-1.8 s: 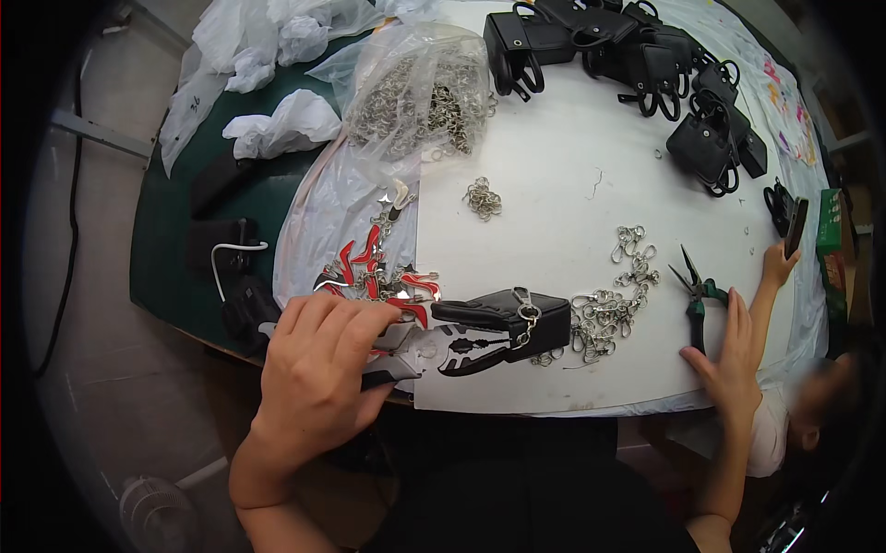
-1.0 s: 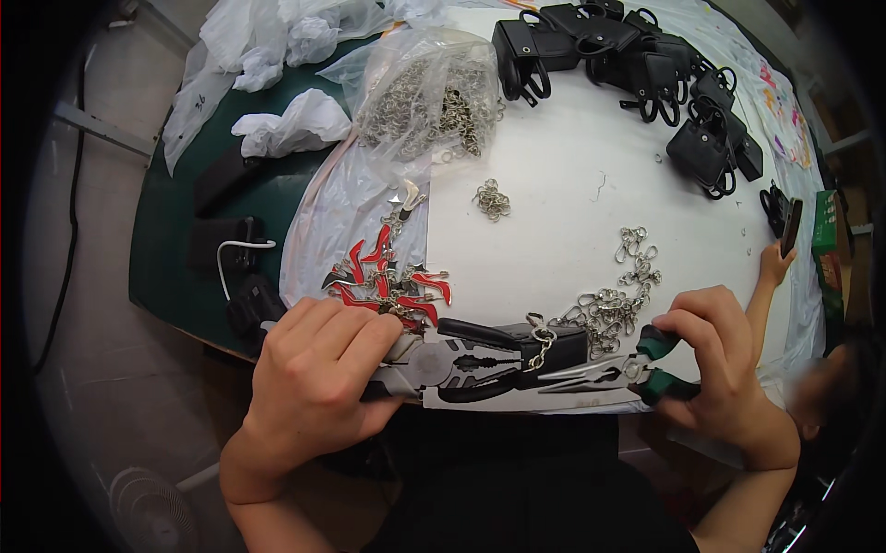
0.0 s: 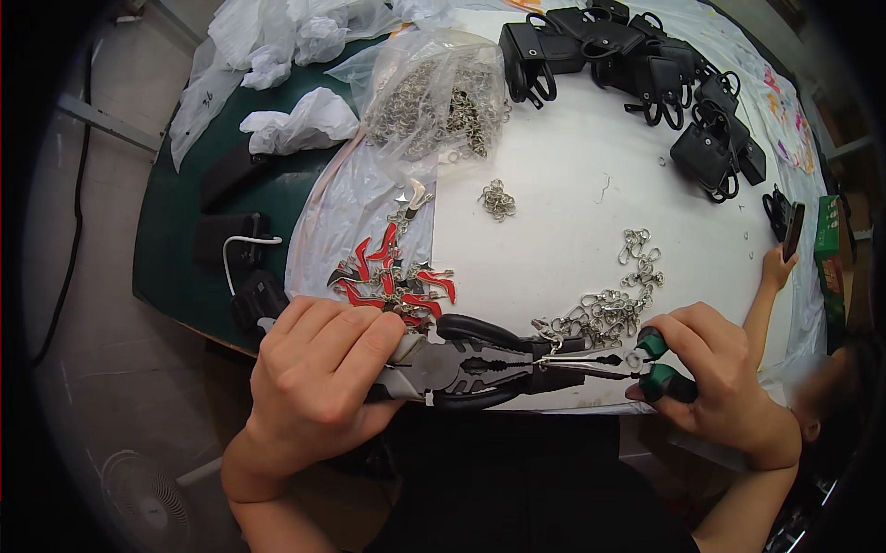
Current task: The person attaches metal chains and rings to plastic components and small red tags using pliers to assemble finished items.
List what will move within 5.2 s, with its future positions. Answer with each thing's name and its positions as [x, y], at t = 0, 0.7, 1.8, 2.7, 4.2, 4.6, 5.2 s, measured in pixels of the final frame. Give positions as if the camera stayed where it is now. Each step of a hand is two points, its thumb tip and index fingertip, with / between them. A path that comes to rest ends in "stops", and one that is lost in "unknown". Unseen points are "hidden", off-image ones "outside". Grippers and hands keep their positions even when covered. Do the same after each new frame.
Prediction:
gray and black combination pliers: [422, 368] [433, 379] hidden [462, 375] stops
green-handled needle-nose pliers: [641, 364] [661, 345] [647, 364] [716, 281] [717, 274] stops
black mini handbag: [516, 365] [533, 344] [525, 398] [510, 315] stops
high-heel shoe charm with chain: [413, 199] [413, 199] [413, 199] [413, 199] [412, 196] [454, 198] [514, 218]
small silver jump ring: hidden hidden hidden hidden [541, 220] [525, 247] [520, 240]
left hand: [388, 368]/[390, 331] [441, 399]/[415, 364] [517, 457]/[493, 345] [485, 338]/[494, 281] [420, 215]/[419, 213] [462, 213]/[464, 208] [495, 234]/[490, 225]
right hand: [635, 391]/[653, 327] [649, 388]/[654, 329] [618, 391]/[637, 326] [703, 299]/[729, 273] [551, 219]/[542, 210] [532, 247]/[525, 239] [531, 242]/[524, 236]

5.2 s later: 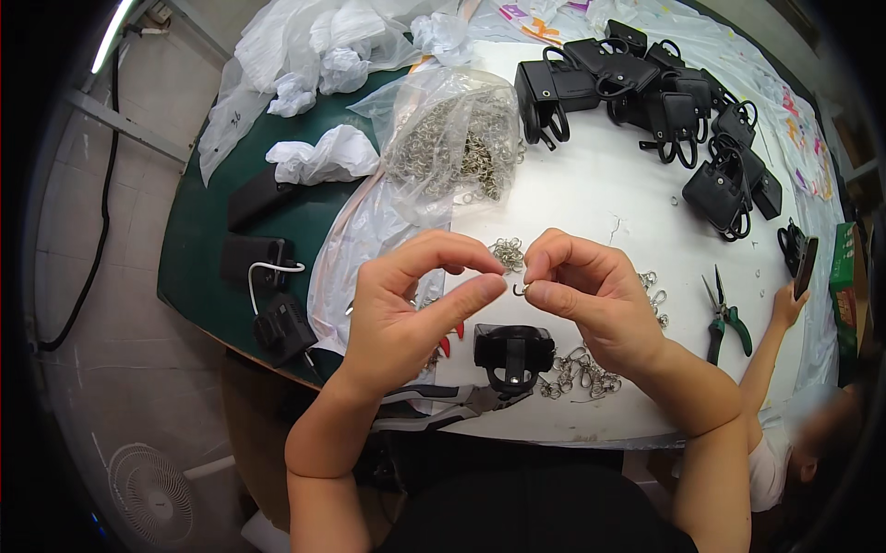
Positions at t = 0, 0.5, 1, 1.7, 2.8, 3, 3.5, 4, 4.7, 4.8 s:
black mini handbag: [514, 351] [514, 351] [524, 361] [516, 364] [522, 369] [520, 369] [514, 371] [517, 371] [514, 374] [508, 374]
high-heel shoe charm with chain: [512, 273] [562, 298] hidden hidden hidden hidden hidden hidden hidden hidden
small silver jump ring: [519, 290] [561, 263] [532, 336] [536, 343] [526, 332] [527, 334] [525, 337] [523, 340] stops
left hand: [496, 285]/[492, 275] [503, 301]/[496, 286] [527, 411]/[503, 389] [505, 342]/[508, 318] [514, 355]/[508, 323] [513, 352]/[508, 320] [505, 345]/[502, 317] [505, 350]/[505, 323] [519, 362]/[504, 332] [518, 358]/[501, 336]
right hand: [529, 293]/[523, 286] [575, 269]/[559, 258] [542, 335]/[536, 333] [546, 345]/[547, 339] [530, 346]/[524, 323] [532, 345]/[521, 324] [528, 348]/[518, 325] [528, 348]/[515, 324] [529, 350]/[523, 337] [535, 356]/[529, 345]

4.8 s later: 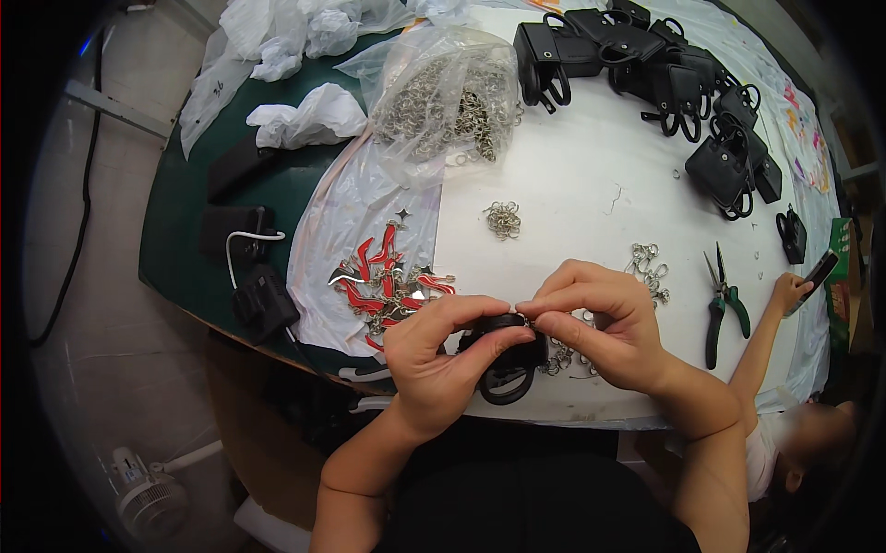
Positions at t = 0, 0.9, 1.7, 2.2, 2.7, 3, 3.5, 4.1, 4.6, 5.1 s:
gray and black combination pliers: [371, 386] [371, 386] [371, 386] [371, 386] [415, 395] [461, 418] [463, 426] [433, 409] [402, 400] [405, 410]
green-handled needle-nose pliers: [724, 293] [724, 293] [724, 293] [724, 293] [724, 293] [724, 293] [724, 293] [724, 293] [743, 296] [616, 414]
black mini handbag: [505, 348] [506, 335] [510, 339] [525, 342] [560, 361] [545, 377] [549, 378] [546, 364] [502, 354] [500, 366]
high-heel shoe charm with chain: hidden hidden hidden [482, 369] [504, 389] [523, 390] [552, 391] [581, 391] [548, 370] [547, 382]
small silver jump ring: [523, 318] [533, 336] [541, 357] [549, 366] [584, 405] [564, 422] [559, 434] [529, 421] [507, 410] [508, 422]
left hand: [516, 331]/[499, 306] [513, 351]/[510, 336] [523, 366]/[528, 358] [503, 405]/[472, 372] [404, 417]/[387, 405] [436, 445]/[411, 415] [430, 447]/[400, 418] [404, 421]/[382, 399] [386, 407]/[372, 358] [381, 419]/[370, 373]
right hand: [537, 329]/[529, 317] [543, 347]/[548, 332] [545, 371]/[553, 358] [557, 375]/[566, 365] [589, 408]/[603, 398] [569, 426]/[583, 415] [568, 440]/[578, 427] [638, 368]/[675, 325] [733, 319]/[745, 296] [633, 422]/[645, 367]

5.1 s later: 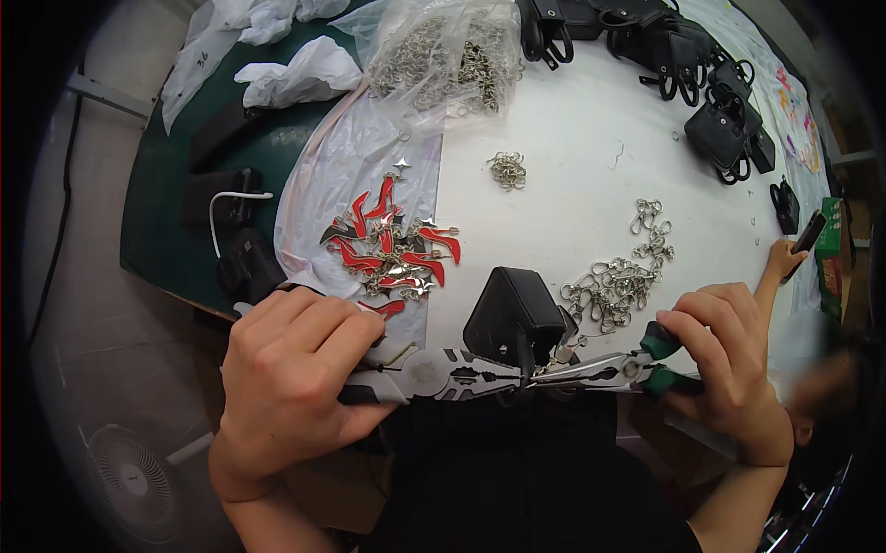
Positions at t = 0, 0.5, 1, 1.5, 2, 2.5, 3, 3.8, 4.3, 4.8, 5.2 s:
gray and black combination pliers: [413, 375] [409, 376] [421, 371] [491, 340] stops
green-handled needle-nose pliers: [641, 366] [638, 376] [645, 362] [670, 359] [709, 284] [727, 258] stops
black mini handbag: [514, 321] [502, 312] [512, 315] [576, 314] [520, 340] [489, 341] [287, 463] hidden hidden hidden hidden
high-heel shoe charm with chain: [565, 336] [556, 359] [595, 348] [623, 339] [556, 362] [528, 377] [305, 474] hidden hidden hidden hidden
small silver jump ring: [527, 382] [533, 380] [541, 372] [572, 369] [514, 344] hidden hidden hidden hidden hidden hidden
tangled cluster of silver jump rings: [507, 171] [507, 171] [507, 171] [507, 171] [507, 171] [507, 171] [507, 171] [542, 191] [589, 218] stops
small silver jump ring: hidden hidden hidden hidden hidden hidden hidden [552, 177] [582, 184] [587, 228] [590, 260]
silver swivel lobster clasp: hidden hidden hidden hidden hidden hidden hidden hidden [574, 285] [572, 275] [543, 237]
left hand: [383, 389]/[371, 333] [403, 377]/[370, 320] [421, 383]/[387, 329] [499, 379]/[475, 337] [520, 374]/[486, 360] [512, 358]/[496, 328] [292, 470]/[278, 431] [403, 195]/[394, 173] [560, 294]/[566, 275] [561, 288]/[563, 272] [543, 229]/[542, 220]
right hand: [651, 380]/[668, 315] [619, 405]/[643, 336] [631, 385]/[653, 322] [660, 382]/[681, 328] [690, 311]/[712, 272] [667, 270]/[684, 234] [568, 245]/[565, 234] [553, 190]/[555, 185] [587, 192]/[595, 196] [626, 226]/[616, 213] [599, 265]/[590, 252]

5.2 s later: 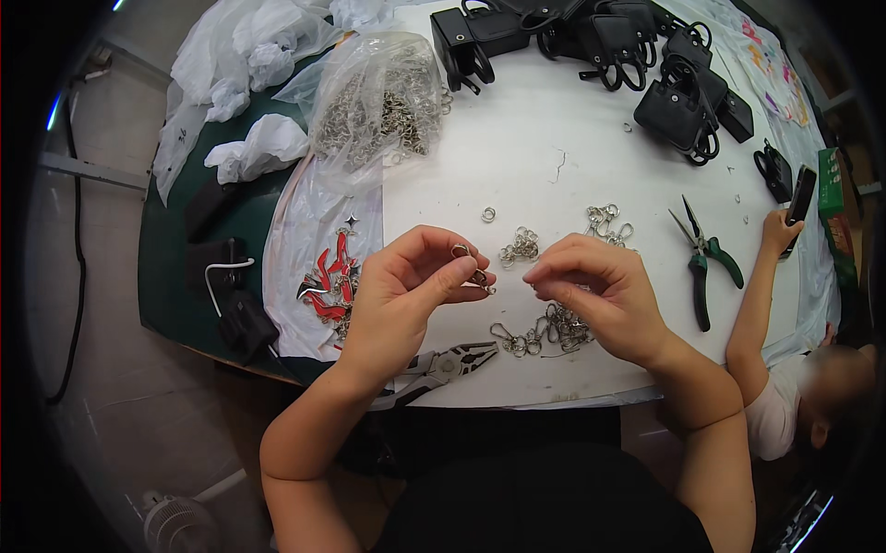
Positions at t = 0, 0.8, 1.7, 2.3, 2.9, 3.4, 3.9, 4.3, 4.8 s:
black mini handbag: [457, 48] [457, 48] [530, 293] [563, 316] [519, 278] [531, 299] [498, 315] stops
small silver jump ring: [532, 283] [522, 296] [592, 281] [631, 306] [581, 292] [585, 325] [550, 351] [544, 351] [547, 339]
silver swivel lobster clasp: [473, 271] [501, 317] [607, 313] hidden hidden hidden hidden hidden hidden
left hand: [470, 264]/[471, 254] [485, 325]/[490, 299] [501, 205]/[523, 215] [480, 280]/[521, 253] [515, 330]/[461, 249] [527, 358]/[483, 277] [551, 365]/[491, 251] [550, 383]/[491, 254] [537, 352]/[492, 300]
right hand: [543, 286]/[531, 275] [530, 298]/[529, 292] [605, 283]/[601, 276] [608, 312]/[640, 304] [582, 300]/[589, 288] [586, 335]/[590, 319] [560, 356]/[565, 344] [545, 354]/[549, 335] [558, 327]/[562, 314]

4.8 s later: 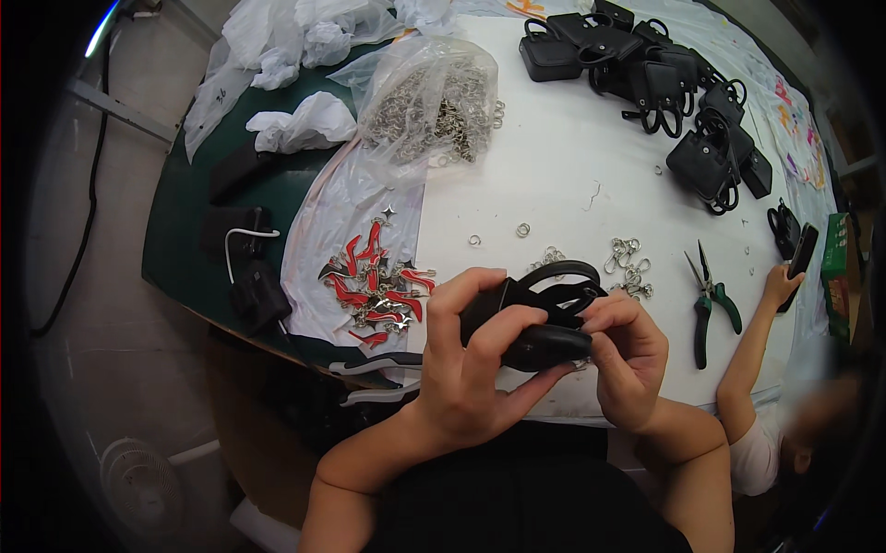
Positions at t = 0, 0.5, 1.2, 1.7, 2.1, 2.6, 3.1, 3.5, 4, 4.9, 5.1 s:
gray and black combination pliers: [396, 377] [396, 377] [424, 380] [446, 381] [449, 382] [435, 379] [419, 362] [412, 376] [404, 378] [408, 385] [432, 395]
green-handled needle-nose pliers: [709, 293] [709, 293] [709, 293] [709, 293] [709, 293] [709, 293] [725, 308] [618, 401] [619, 398] [633, 392] [672, 391]
black mini handbag: [526, 326] [540, 351] [537, 376] [538, 369] [536, 365] [544, 372] [530, 365] [522, 379] [510, 376] [527, 381] [583, 390]
small silver jump ring: [570, 351] [573, 341] [552, 387] [552, 385] [551, 383] [541, 383] [522, 377] [518, 393] [511, 392] [546, 395] [591, 397]
silver swivel lobster clasp: hidden hidden hidden hidden [568, 362] [557, 347] [540, 344] [539, 363] [525, 358] [545, 363] [599, 370]
left hand: [555, 364]/[533, 306] [488, 397]/[458, 343] [386, 407]/[364, 384] [388, 414]/[372, 386] [388, 415]/[377, 382] [385, 409]/[365, 384] [384, 381]/[383, 324] [383, 397]/[374, 339] [384, 400]/[370, 340] [397, 404]/[375, 354] [438, 414]/[419, 369]
right hand: [579, 342]/[586, 330] [568, 341]/[585, 337] [548, 386]/[575, 378] [546, 385]/[567, 378] [548, 383]/[567, 378] [636, 336]/[681, 275] [712, 334]/[725, 306] [618, 423]/[649, 353] [616, 417]/[655, 349] [626, 423]/[656, 354] [653, 428]/[688, 352]

